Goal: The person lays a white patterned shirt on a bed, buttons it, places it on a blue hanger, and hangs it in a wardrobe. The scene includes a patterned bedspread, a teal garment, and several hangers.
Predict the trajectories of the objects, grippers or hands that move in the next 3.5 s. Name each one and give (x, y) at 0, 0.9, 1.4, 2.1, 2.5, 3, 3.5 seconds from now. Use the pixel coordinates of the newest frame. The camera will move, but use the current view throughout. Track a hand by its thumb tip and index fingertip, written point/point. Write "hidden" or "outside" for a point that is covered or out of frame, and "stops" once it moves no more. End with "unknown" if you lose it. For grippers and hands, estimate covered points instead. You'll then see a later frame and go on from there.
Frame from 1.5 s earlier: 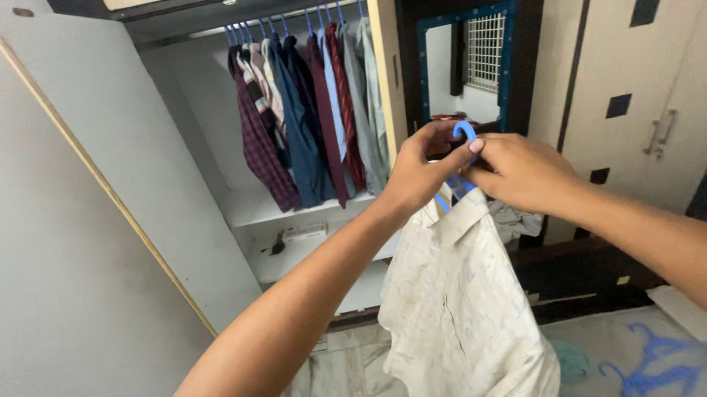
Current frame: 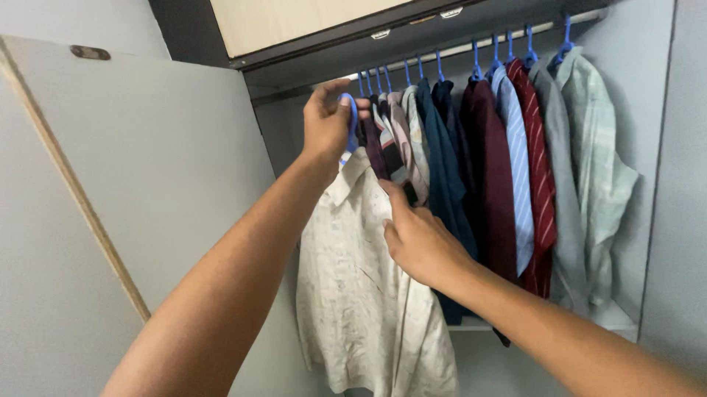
white patterned shirt: (365, 281) (387, 209) (381, 208) (352, 211) (354, 193) (313, 198) hidden
blue plastic hanger: (350, 132) (329, 65) (327, 73) (320, 94) (320, 94) hidden hidden
left hand: (346, 97)/(347, 83) (280, 121)/(281, 119) (282, 139)/(285, 138) (365, 204)/(350, 194) (431, 249)/(437, 256) (510, 324)/(514, 322) (559, 210)/(568, 204)
right hand: (388, 225)/(389, 181) (345, 91)/(347, 84) (345, 100)/(347, 93) (369, 225)/(372, 229) (433, 267)/(439, 270) (505, 302)/(517, 308) outside

